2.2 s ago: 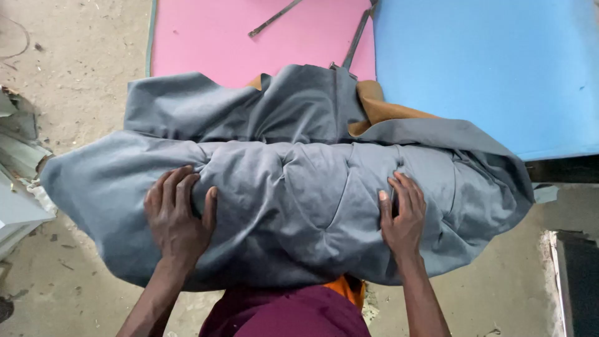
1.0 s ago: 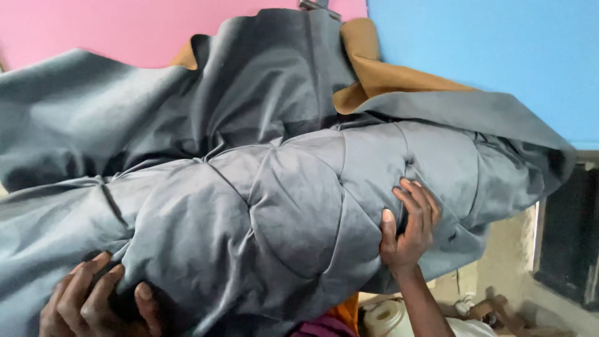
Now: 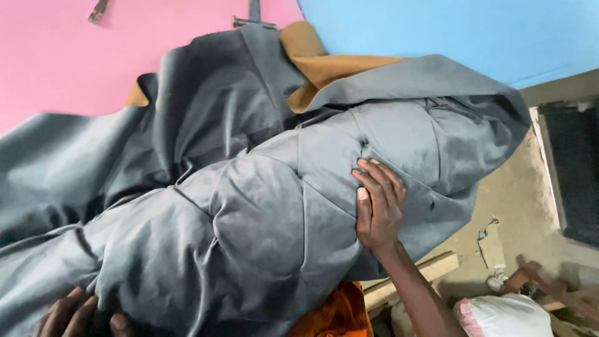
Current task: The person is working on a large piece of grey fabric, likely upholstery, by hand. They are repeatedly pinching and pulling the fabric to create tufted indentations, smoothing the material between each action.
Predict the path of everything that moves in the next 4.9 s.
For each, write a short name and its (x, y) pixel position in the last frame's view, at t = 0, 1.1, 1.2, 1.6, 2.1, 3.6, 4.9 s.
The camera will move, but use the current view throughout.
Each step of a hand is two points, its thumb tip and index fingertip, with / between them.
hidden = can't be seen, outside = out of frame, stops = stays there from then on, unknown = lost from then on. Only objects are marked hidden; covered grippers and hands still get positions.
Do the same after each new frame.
grey upholstery fabric: (239, 192) (270, 253) (275, 248) (274, 249) (269, 249) (287, 245) (274, 241)
left hand: (117, 310)/(94, 297) (104, 334)/(98, 317) (106, 333)/(98, 315) (105, 332)/(100, 315) (98, 335)/(96, 321) (89, 334)/(92, 319) (239, 251)/(240, 237)
right hand: (363, 192)/(354, 173) (424, 212)/(412, 191) (434, 209)/(421, 190) (425, 201)/(414, 186) (421, 200)/(414, 182) (310, 279)/(295, 262) (310, 289)/(308, 291)

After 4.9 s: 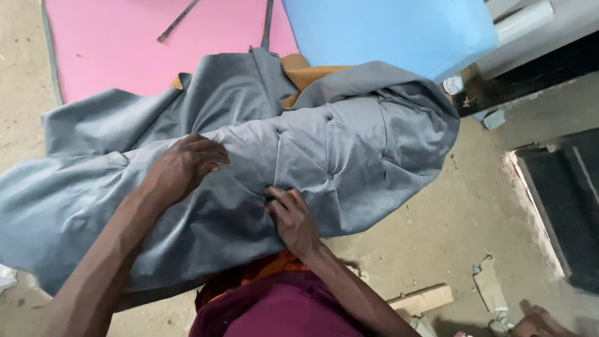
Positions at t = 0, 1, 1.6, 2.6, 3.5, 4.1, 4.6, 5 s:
left hand: (222, 166)/(225, 160) (221, 157)/(217, 150) (219, 158)/(218, 157) (219, 159)/(221, 160) (212, 150)/(214, 151) (212, 147)/(214, 146) (227, 161)/(219, 154) (273, 182)/(229, 147)
right hand: (270, 196)/(270, 204) (273, 201)/(270, 192) (272, 204)/(267, 198) (269, 201)/(267, 199) (266, 206)/(269, 195) (268, 209)/(268, 197) (273, 213)/(272, 193) (273, 204)/(271, 187)

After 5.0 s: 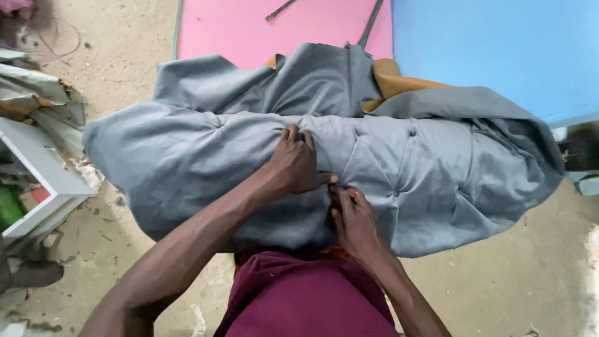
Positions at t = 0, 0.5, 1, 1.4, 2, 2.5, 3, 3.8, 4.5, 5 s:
grey upholstery fabric: (326, 150) (324, 152) (330, 151) (332, 150) (333, 155) (316, 175) (298, 164) (291, 173) (292, 170) (288, 169)
left hand: (337, 183)/(304, 137) (329, 201)/(300, 134) (326, 195)/(301, 133) (320, 195)/(301, 134) (324, 193)/(317, 122) (326, 172)/(307, 96) (257, 208)/(239, 197) (259, 203)/(257, 207) (168, 226)/(175, 246) (252, 209)/(253, 208)
right hand: (331, 204)/(334, 187) (344, 207)/(347, 202) (356, 219)/(360, 214) (398, 212)/(390, 193) (391, 209)/(383, 192) (333, 187)/(318, 135) (333, 179)/(287, 127) (328, 185)/(282, 125) (328, 185)/(286, 125) (292, 193)/(284, 119)

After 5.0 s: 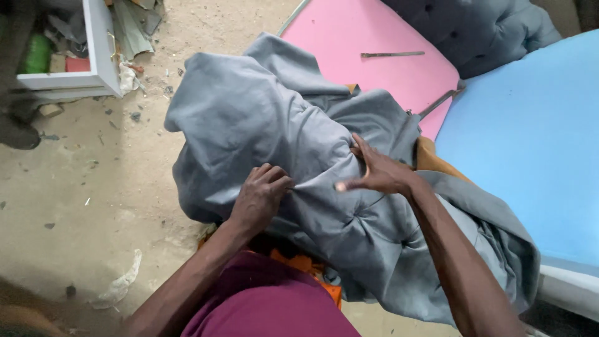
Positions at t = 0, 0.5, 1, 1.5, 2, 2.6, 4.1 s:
grey upholstery fabric: (342, 173) (327, 162) (332, 156) (330, 161) (326, 160) (328, 159) (344, 179)
left hand: (292, 187)/(292, 188) (294, 178)/(290, 174) (302, 172)/(293, 171) (306, 183)/(299, 182) (308, 191)/(307, 194) (304, 182)/(297, 179) (321, 172)/(312, 171)
right hand: (337, 193)/(355, 134) (305, 179)/(341, 124) (315, 162)/(344, 121) (311, 183)/(338, 122) (301, 178)/(339, 124) (304, 177)/(338, 120) (339, 161)/(338, 153)

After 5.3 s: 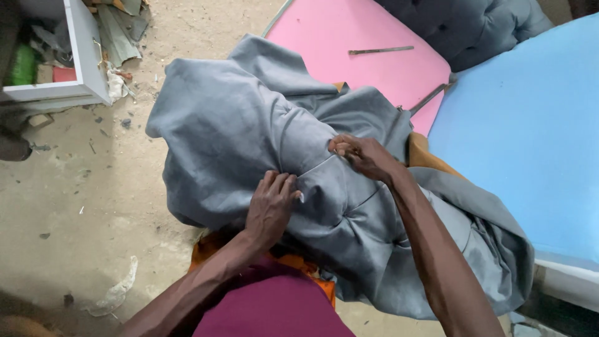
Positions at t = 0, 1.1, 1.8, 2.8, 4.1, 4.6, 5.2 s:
grey upholstery fabric: (337, 178) (330, 176) (317, 172) (343, 170) (336, 175) (342, 172) (343, 179)
left hand: (304, 194)/(296, 176) (299, 227)/(297, 186) (258, 202)/(258, 200) (276, 161)/(270, 159) (280, 187)/(299, 143) (280, 184)/(301, 143) (274, 177)/(277, 148)
right hand: (336, 153)/(332, 146) (328, 150)/(334, 146) (298, 181)/(320, 139) (295, 179)/(303, 148) (312, 243)/(307, 256) (329, 239)/(334, 222) (332, 235)/(333, 222)

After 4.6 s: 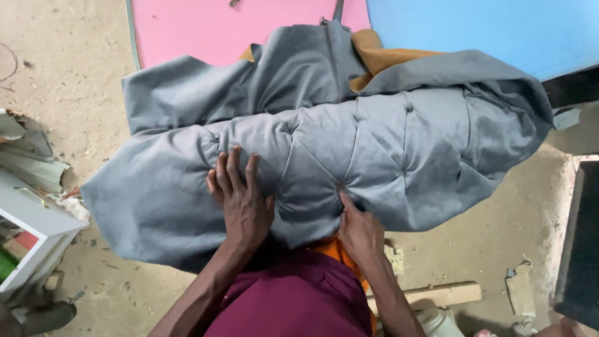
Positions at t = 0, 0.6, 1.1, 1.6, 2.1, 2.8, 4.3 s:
grey upholstery fabric: (314, 145) (319, 153) (309, 158) (315, 160) (312, 164) (309, 162) (315, 155)
left hand: (270, 200)/(256, 156) (259, 204)/(238, 181) (230, 155)/(231, 157) (232, 158)/(231, 159) (231, 155)/(231, 153) (246, 170)/(245, 172) (233, 153)/(229, 146)
right hand: (347, 209)/(341, 189) (347, 202)/(341, 186) (274, 216)/(278, 200) (275, 215)/(274, 210) (274, 224)/(275, 223) (281, 218)/(280, 218) (272, 216)/(280, 210)

